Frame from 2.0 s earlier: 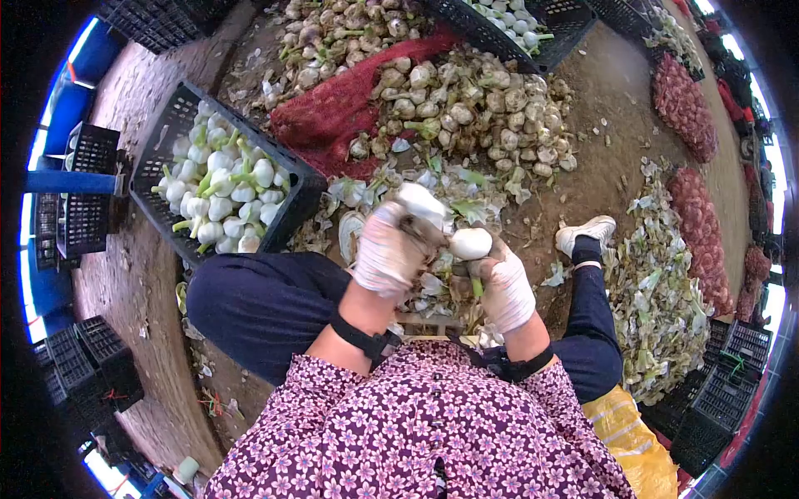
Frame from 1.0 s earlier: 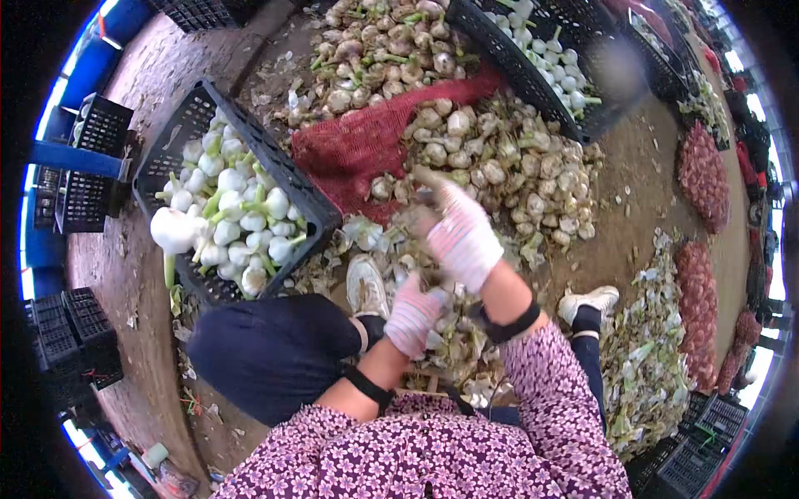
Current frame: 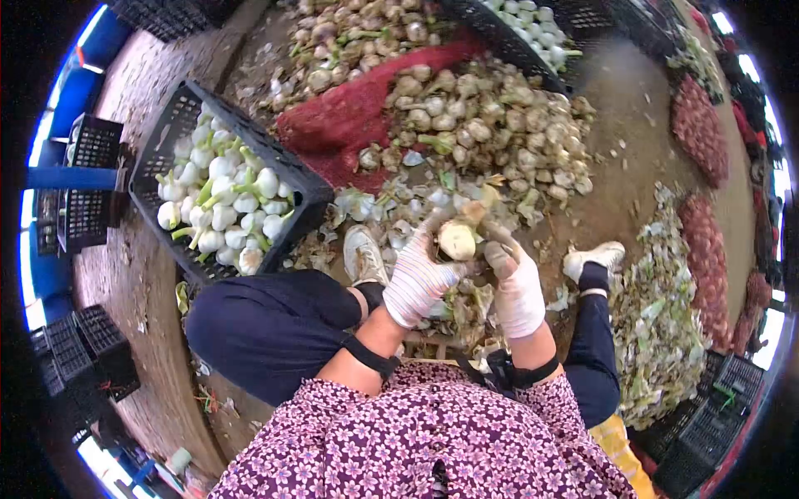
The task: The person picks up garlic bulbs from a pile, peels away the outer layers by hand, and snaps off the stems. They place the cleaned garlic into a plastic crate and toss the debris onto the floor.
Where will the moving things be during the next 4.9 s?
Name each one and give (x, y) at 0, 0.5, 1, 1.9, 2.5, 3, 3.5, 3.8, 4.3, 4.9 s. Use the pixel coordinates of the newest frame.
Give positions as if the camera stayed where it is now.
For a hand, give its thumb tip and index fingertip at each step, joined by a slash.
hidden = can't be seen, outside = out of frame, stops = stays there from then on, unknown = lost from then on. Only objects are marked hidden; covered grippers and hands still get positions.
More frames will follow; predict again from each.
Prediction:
garlic bulb with green stem: (458, 240) (482, 256) (477, 254) (467, 262) (481, 254) (509, 309) (489, 279) (477, 278) (483, 275) (193, 207)
left hand: (472, 258)/(456, 216) (482, 304)/(494, 254) (480, 293)/(479, 242) (483, 311)/(474, 245) (478, 278)/(463, 237) (491, 353)/(506, 279) (478, 304)/(479, 270) (452, 264)/(457, 261) (406, 227)/(400, 202) (428, 235)/(428, 229)
right hand: (488, 248)/(484, 232) (503, 277)/(489, 262) (516, 275)/(498, 260) (493, 286)/(480, 269) (491, 275)/(491, 253) (503, 267)/(491, 251) (499, 309)/(499, 266) (492, 309)/(487, 258) (490, 312)/(478, 266) (417, 137)/(417, 116)

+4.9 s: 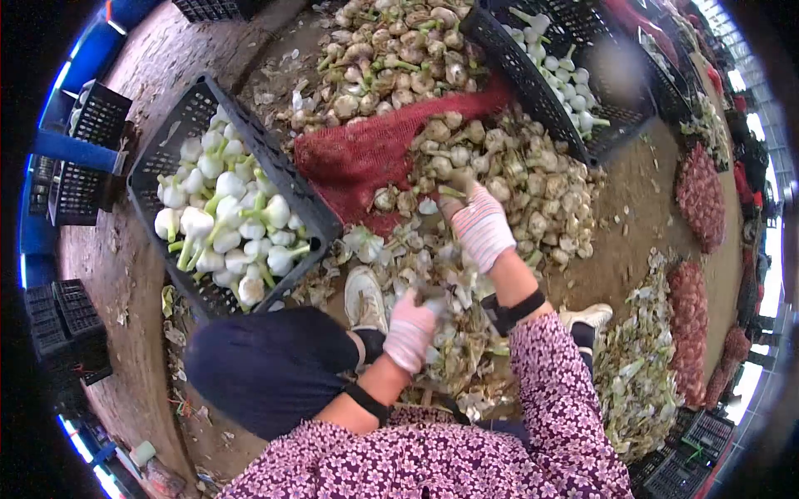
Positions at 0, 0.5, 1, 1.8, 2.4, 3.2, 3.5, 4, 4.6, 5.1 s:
garlic bulb with green stem: (196, 223) (228, 213) stops
garlic bulb with green stem: hidden (433, 123) (439, 152) (481, 325) (469, 335) (492, 338) (495, 344) (487, 338) (495, 333) (188, 254)
left hand: (443, 300)/(442, 292) (441, 292)/(445, 291) (436, 288)/(431, 275) (492, 370)/(513, 325) (466, 372)/(493, 356) (508, 403)/(513, 339) (485, 375)/(491, 347) (458, 336)/(463, 333) (436, 304)/(442, 288) (446, 302)/(443, 294)
right hand: (449, 201)/(451, 177) (424, 137)/(421, 134) (451, 154)/(458, 139) (513, 356)/(511, 325) (507, 373)/(508, 356) (508, 381)/(511, 332) (501, 383)/(514, 344) (501, 385)/(515, 335) (504, 385)/(491, 347) (502, 226)/(510, 195)

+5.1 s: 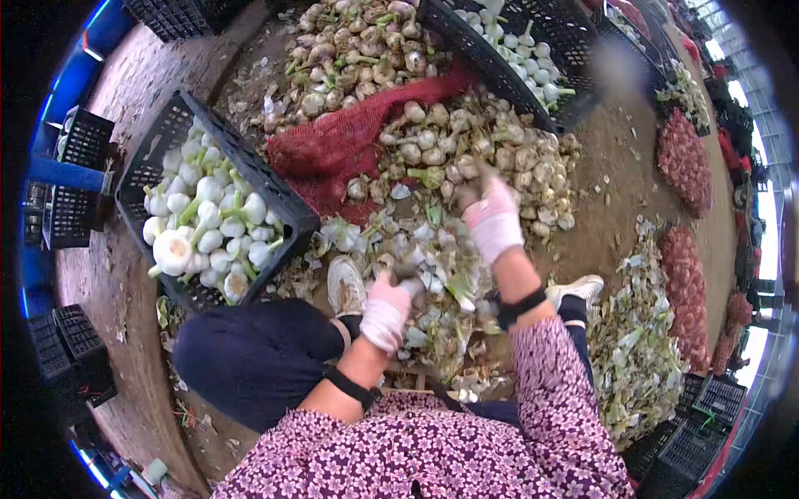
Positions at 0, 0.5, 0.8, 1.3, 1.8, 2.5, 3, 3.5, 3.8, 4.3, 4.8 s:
garlic bulb with green stem: (172, 251) (215, 293) stops
garlic bulb with green stem: hidden (450, 214) (444, 277) (449, 298) (445, 295) (448, 300) (445, 301) (448, 291) (450, 308) (470, 309) (464, 310)
left hand: (419, 277)/(416, 270) (434, 278)/(414, 236) (466, 319)/(445, 258) (480, 371)/(460, 303) (475, 365)/(455, 297) (477, 368)/(462, 298) (476, 375)/(459, 302) (462, 340)/(456, 303) (471, 380)/(471, 314) (454, 357)/(466, 315) (441, 331)/(444, 316)
right hand: (465, 196)/(470, 165) (472, 214)/(471, 200) (482, 309)/(474, 285) (494, 361)/(477, 317) (476, 337)/(470, 312) (482, 348)/(468, 307) (472, 344)/(465, 321) (487, 332)/(490, 314) (488, 302)/(485, 288) (485, 358)/(489, 315) (469, 352)/(481, 315)

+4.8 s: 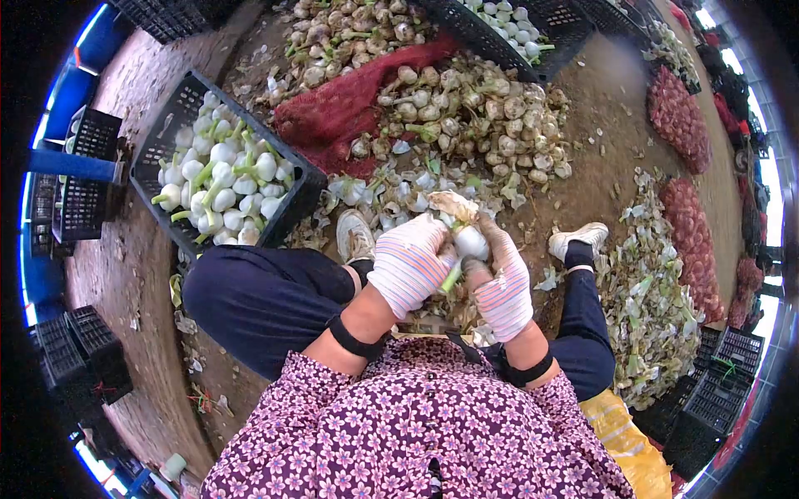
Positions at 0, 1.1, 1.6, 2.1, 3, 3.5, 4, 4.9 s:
garlic bulb with green stem: (469, 245) (464, 241) (213, 175) (191, 115) stops
garlic bulb with green stem: hidden hidden hidden (489, 156) (457, 230) (455, 223) (476, 268) (454, 230)
left hand: (445, 244)/(447, 229) (455, 222)/(439, 195) (267, 159)/(301, 136) (429, 195)/(428, 198) (467, 264)/(455, 200) (451, 214)/(454, 209) (490, 282)/(486, 218) (423, 203)/(429, 200)
right hand: (474, 261)/(481, 219) (464, 261)/(473, 214) (494, 193)/(497, 163) (488, 167)/(493, 152) (475, 232)/(464, 212) (477, 229)/(474, 210) (481, 215)/(467, 213) (467, 256)/(463, 216)

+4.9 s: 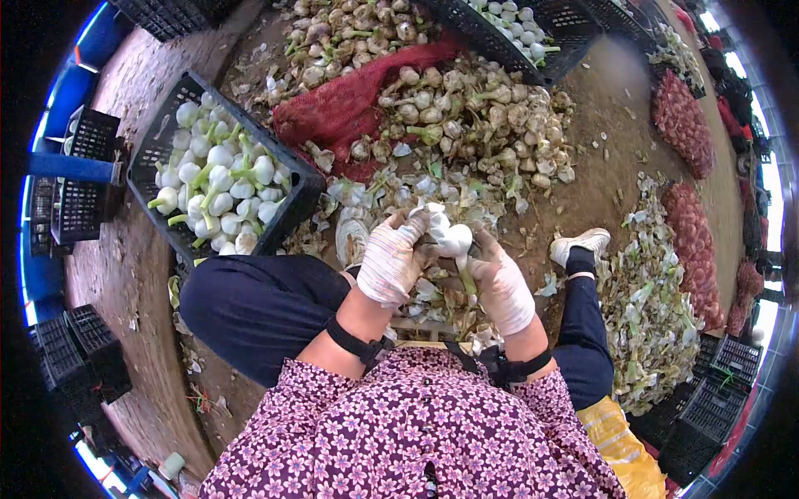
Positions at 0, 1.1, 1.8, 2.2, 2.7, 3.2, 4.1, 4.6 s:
garlic bulb with green stem: (456, 241) (194, 140) hidden hidden hidden hidden hidden hidden
garlic bulb with green stem: hidden (497, 154) (451, 208) (468, 231) (469, 245) (468, 247) (461, 237) (480, 269)
left hand: (424, 213)/(430, 210) (423, 218)/(426, 211) (466, 225)/(444, 188) (478, 257)/(472, 205) (479, 275)/(471, 219) (478, 278)/(469, 218) (469, 253)/(458, 211) (495, 292)/(491, 232)
right hand: (468, 268)/(465, 226) (488, 161)/(496, 152) (468, 210)/(460, 200) (487, 226)/(474, 215) (506, 255)/(477, 232) (500, 256)/(473, 230) (476, 249)/(477, 230) (480, 243)/(477, 233)

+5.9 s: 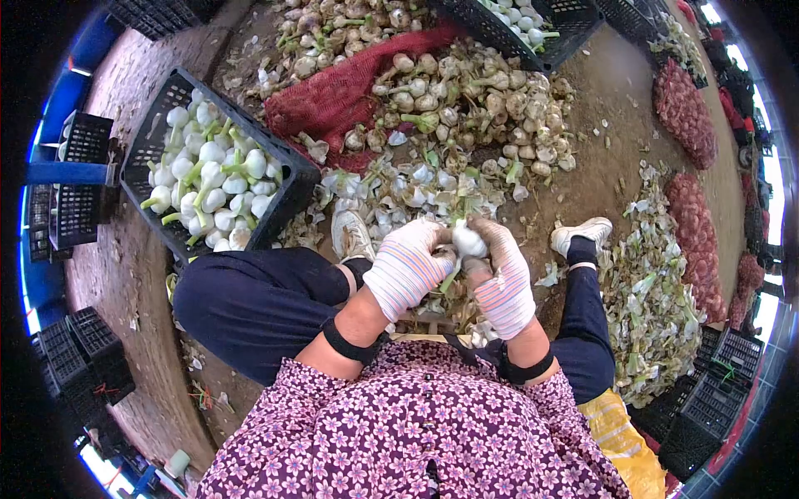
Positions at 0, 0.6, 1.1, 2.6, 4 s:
garlic bulb with green stem: (468, 241) (457, 239) (466, 259) hidden hidden
left hand: (452, 252)/(450, 238) (421, 219)/(425, 220) (411, 196)/(424, 196) (459, 228)/(458, 224) (467, 245)/(468, 195)
right hand: (474, 258)/(474, 224) (458, 262)/(453, 221) (465, 272)/(451, 238) (470, 185)/(434, 181) (482, 213)/(469, 199)

